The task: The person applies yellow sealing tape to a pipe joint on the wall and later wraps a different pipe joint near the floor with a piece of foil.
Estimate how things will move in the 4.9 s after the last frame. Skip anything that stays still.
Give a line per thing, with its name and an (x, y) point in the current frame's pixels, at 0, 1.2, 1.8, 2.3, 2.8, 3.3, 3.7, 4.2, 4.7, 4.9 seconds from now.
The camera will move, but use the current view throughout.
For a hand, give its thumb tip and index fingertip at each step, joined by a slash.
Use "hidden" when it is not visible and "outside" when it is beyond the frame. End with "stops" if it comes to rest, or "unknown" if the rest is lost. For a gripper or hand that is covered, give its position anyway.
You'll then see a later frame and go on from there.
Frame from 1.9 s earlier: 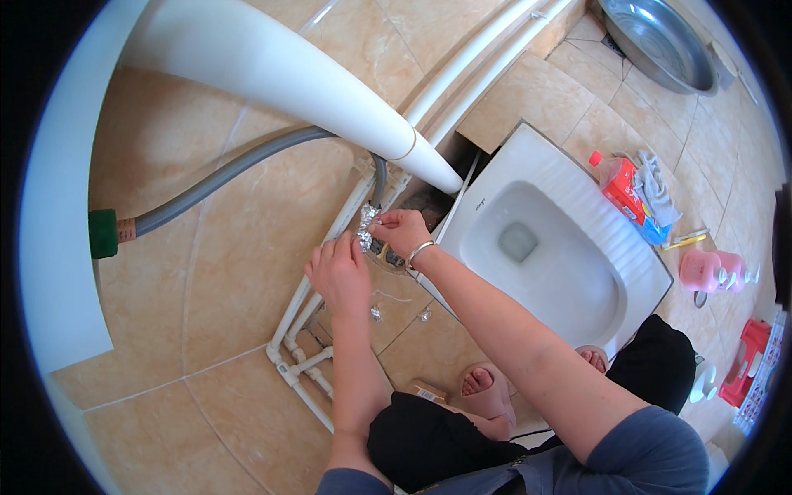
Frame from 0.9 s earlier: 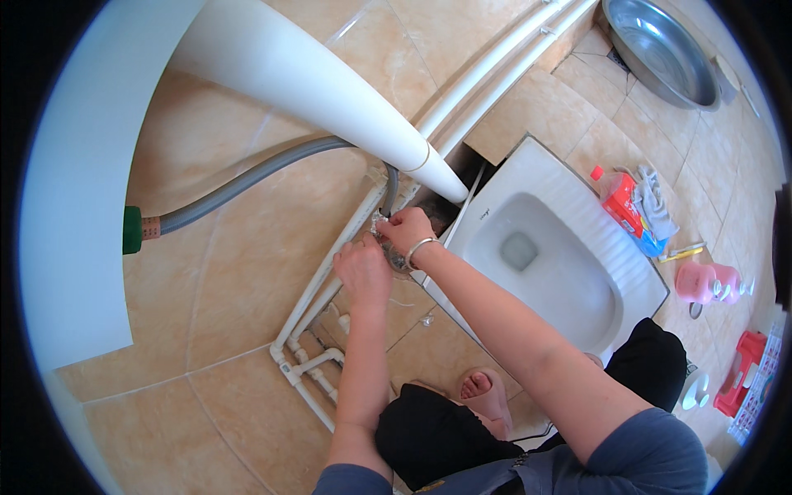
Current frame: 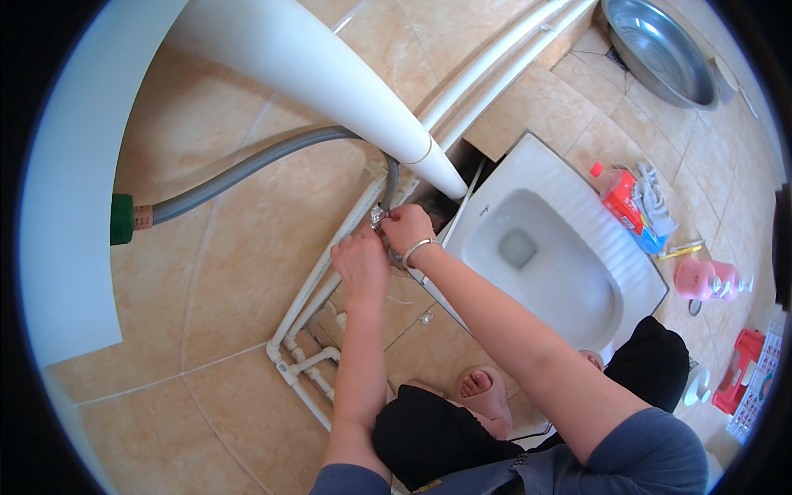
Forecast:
yellow tape roll: (397, 257) (418, 249) (411, 241) (424, 252) (442, 257) (435, 261) (426, 265) (431, 271) (419, 277) (412, 262)
left hand: (374, 239)/(371, 240) (374, 239)/(370, 239) (374, 236)/(371, 238) (369, 234)/(365, 223) (423, 267)/(422, 258) (423, 265)/(422, 263) (395, 264)/(401, 265) (384, 270)/(385, 272) (372, 266)/(370, 265) (368, 255)/(361, 249)
right hand: (380, 221)/(385, 223) (386, 229)/(388, 217) (376, 224)/(379, 218) (406, 215)/(397, 218) (429, 211)/(414, 212) (424, 242)/(418, 232) (426, 282)/(425, 268) (426, 279)/(429, 267) (417, 276)/(421, 275) (408, 264)/(411, 265)

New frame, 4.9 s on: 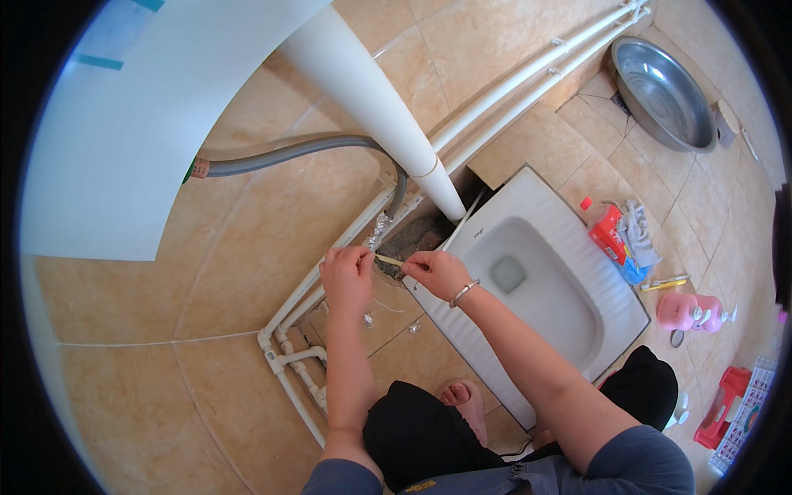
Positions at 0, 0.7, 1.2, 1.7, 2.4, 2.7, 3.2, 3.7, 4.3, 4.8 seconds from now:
yellow tape roll: (408, 269) (393, 255) (395, 250) (398, 250) (400, 244) (402, 242) (398, 239) (399, 253) (401, 271) (396, 263)
left hand: (369, 257)/(364, 251) (366, 250)/(366, 242) (366, 242)/(367, 236) (377, 239)/(372, 235) (382, 239)/(373, 241) (381, 238)/(373, 240) (381, 239)/(373, 241) stops
right hand: (405, 269)/(406, 272) (385, 246)/(388, 249) (390, 246)/(391, 247) (393, 247)/(397, 249) (397, 242)/(391, 240) (400, 243)/(397, 239) (396, 238)/(395, 239) (413, 228)/(412, 239) (394, 252)/(387, 240) (382, 244)/(375, 234)

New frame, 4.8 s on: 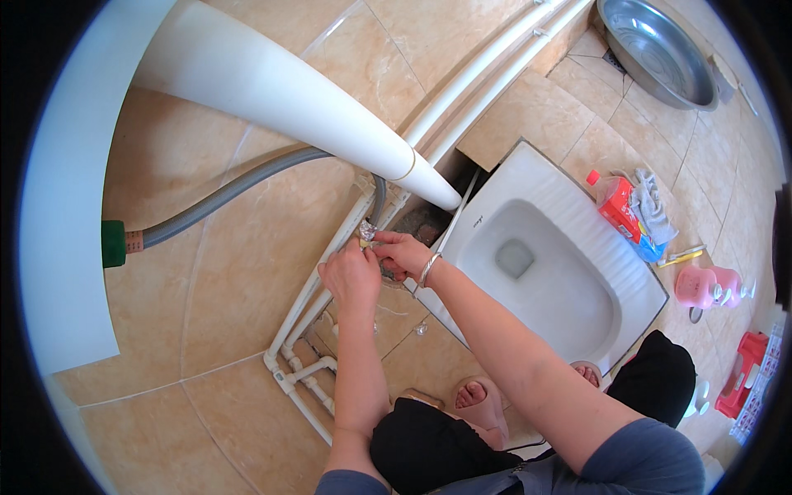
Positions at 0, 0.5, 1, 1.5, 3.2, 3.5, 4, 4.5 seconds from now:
yellow tape roll: (391, 267) (389, 265) (387, 264) (393, 263) (393, 290) (404, 280) (402, 259) (416, 262)
left hand: (368, 250)/(360, 249) (364, 248)/(358, 245) (364, 248)/(356, 241) (365, 248)/(362, 241) (359, 271)/(356, 269) (359, 275)/(355, 272) (358, 250)/(356, 249) (355, 251)/(352, 237)
right hand: (373, 250)/(365, 238) (374, 248)/(366, 236) (370, 251)/(367, 242) (380, 238)/(370, 238) (400, 306)/(391, 286) (406, 283)/(411, 268) (398, 260)/(399, 261) (390, 243)/(387, 254)

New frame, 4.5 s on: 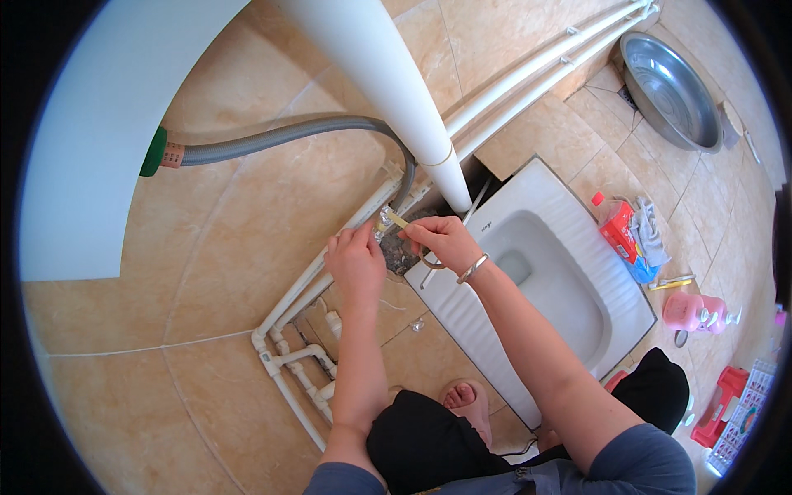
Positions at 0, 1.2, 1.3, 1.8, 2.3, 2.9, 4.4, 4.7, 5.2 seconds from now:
yellow tape roll: (431, 252) (413, 241) (412, 241) (411, 243) (410, 239) (416, 219) (407, 221) (412, 229) (404, 231)
left hand: (370, 235)/(370, 221) (380, 233)/(380, 218) (380, 232)/(382, 219) (379, 229)/(376, 216) (390, 220)/(382, 213) stops
right hand: (409, 230)/(403, 241) (396, 215)/(389, 227) (395, 214)/(388, 227) (396, 223)/(392, 232) (400, 225)/(401, 231) (399, 222)/(400, 215) (401, 218)/(395, 213) (405, 222)/(395, 222) (396, 217)/(391, 211)

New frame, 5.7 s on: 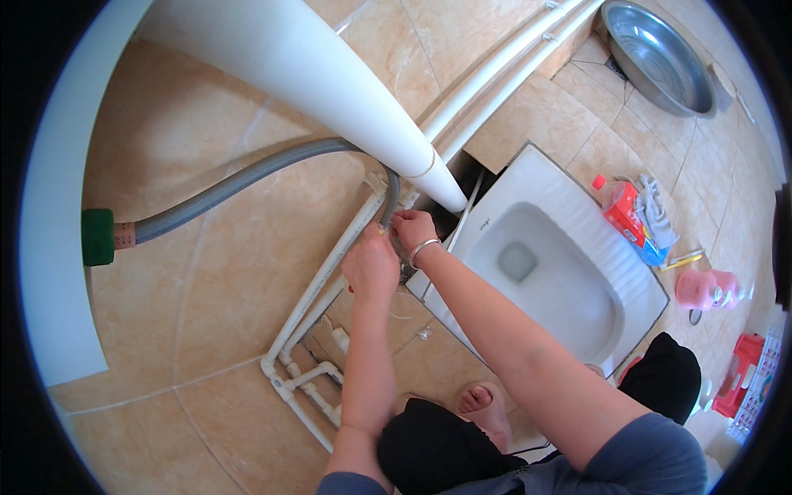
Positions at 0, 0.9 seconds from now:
right hand: (390, 217)/(386, 218) (394, 238)/(381, 224)

